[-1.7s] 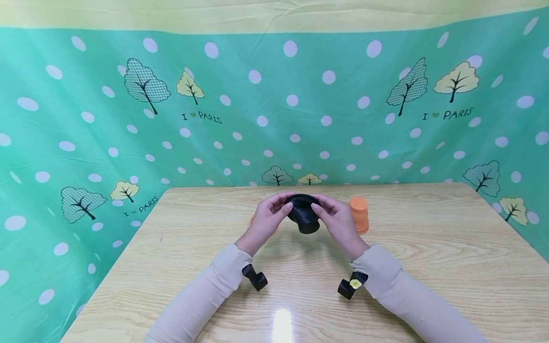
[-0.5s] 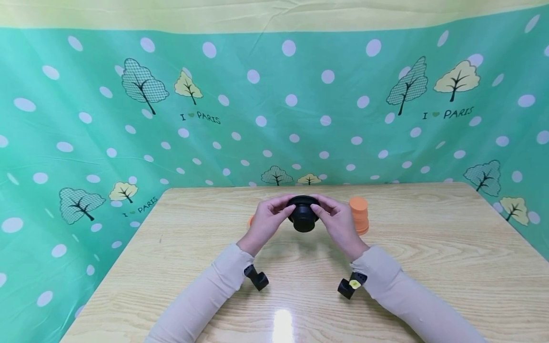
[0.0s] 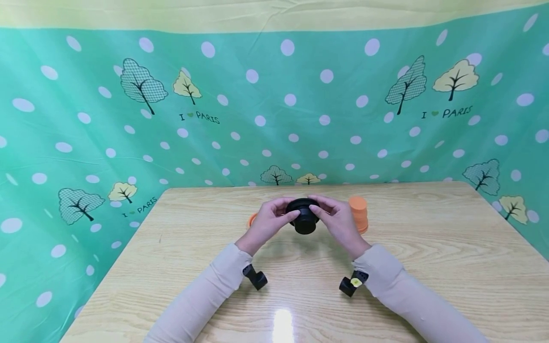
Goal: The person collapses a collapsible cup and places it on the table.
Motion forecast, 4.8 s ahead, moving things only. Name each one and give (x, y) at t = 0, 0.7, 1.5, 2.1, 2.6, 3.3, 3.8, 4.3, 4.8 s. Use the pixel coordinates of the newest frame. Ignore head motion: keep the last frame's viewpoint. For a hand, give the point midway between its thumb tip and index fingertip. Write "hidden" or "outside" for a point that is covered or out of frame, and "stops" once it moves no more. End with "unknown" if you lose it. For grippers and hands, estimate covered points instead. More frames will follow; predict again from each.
left hand: (297, 208) (296, 210) (297, 212) (297, 202) (296, 200) (297, 206) (298, 206) (292, 198) (294, 201)
right hand: (308, 202) (304, 205) (304, 209) (311, 202) (311, 201) (301, 213) (301, 215) (307, 206) (308, 206)

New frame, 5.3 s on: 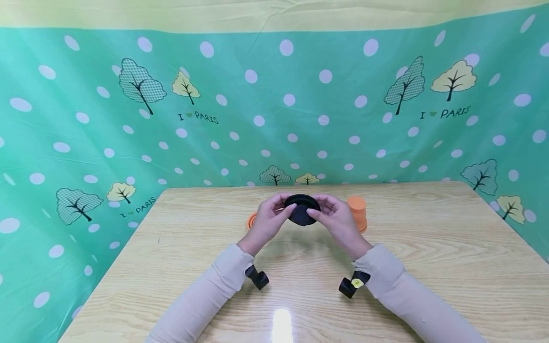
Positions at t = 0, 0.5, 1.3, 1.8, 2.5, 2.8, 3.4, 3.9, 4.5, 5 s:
black collapsible cup: (302, 210) (302, 217) (305, 208) (304, 209) (305, 216) (305, 213) (305, 208) (304, 210) (305, 221) (306, 214)

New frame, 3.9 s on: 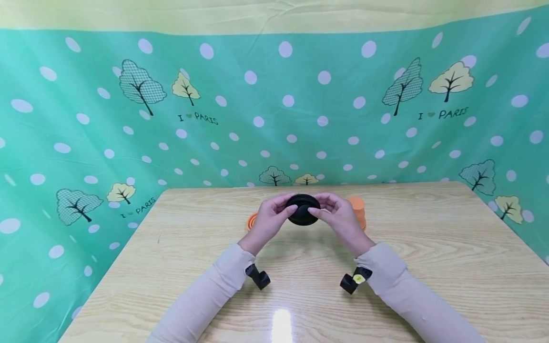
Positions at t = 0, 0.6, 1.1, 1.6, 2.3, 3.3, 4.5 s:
black collapsible cup: (303, 210) (304, 221) (305, 214) (307, 209) (307, 209) (306, 212) (306, 207)
right hand: (308, 205) (300, 214) (307, 207) (310, 203) (310, 203) (309, 204) (306, 200)

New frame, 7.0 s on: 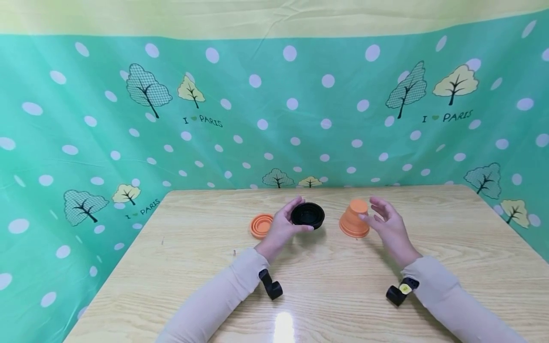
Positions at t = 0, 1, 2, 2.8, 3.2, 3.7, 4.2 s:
black collapsible cup: (307, 215) (309, 223) (308, 225) stops
orange collapsible cup: (355, 218) (354, 218) (355, 219) (357, 219) (356, 217) (337, 214) (317, 222)
right hand: (365, 206) (361, 217) (361, 215) (363, 214) (362, 211) (344, 210) (322, 217)

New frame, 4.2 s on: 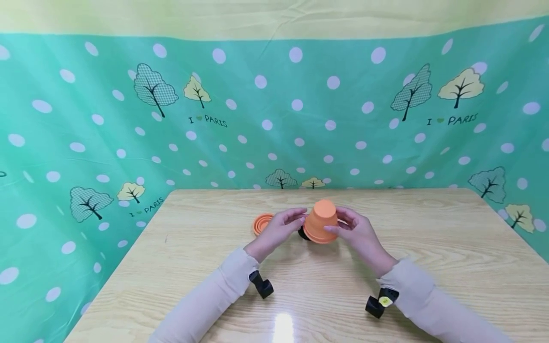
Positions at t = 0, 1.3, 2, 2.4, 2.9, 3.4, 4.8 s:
orange collapsible cup: (322, 222) (306, 240) (305, 232) (308, 235) (308, 237) (308, 237) (319, 221)
left hand: (303, 215) (297, 226) (292, 216) (295, 216) (298, 218) (303, 224) (306, 216)
right hand: (326, 218) (306, 237) (317, 224) (314, 220) (312, 222) (311, 224) (324, 210)

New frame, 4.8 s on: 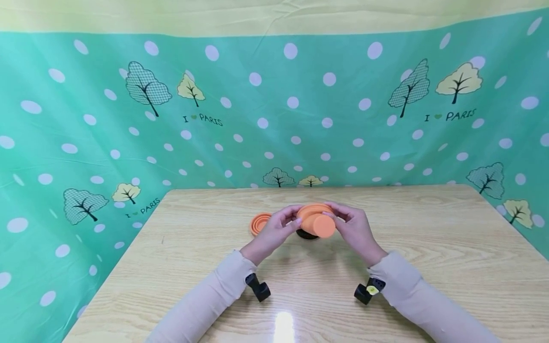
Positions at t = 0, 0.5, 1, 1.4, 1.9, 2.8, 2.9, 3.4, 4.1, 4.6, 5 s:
orange collapsible cup: (317, 220) (310, 219) (310, 232) (310, 235) (311, 228) (310, 225) (309, 225) (310, 235) (311, 228) (313, 223) (312, 222)
right hand: (321, 209) (316, 212) (311, 220) (309, 225) (313, 220) (315, 217) (315, 217) (309, 226) (313, 220) (317, 216) (317, 215)

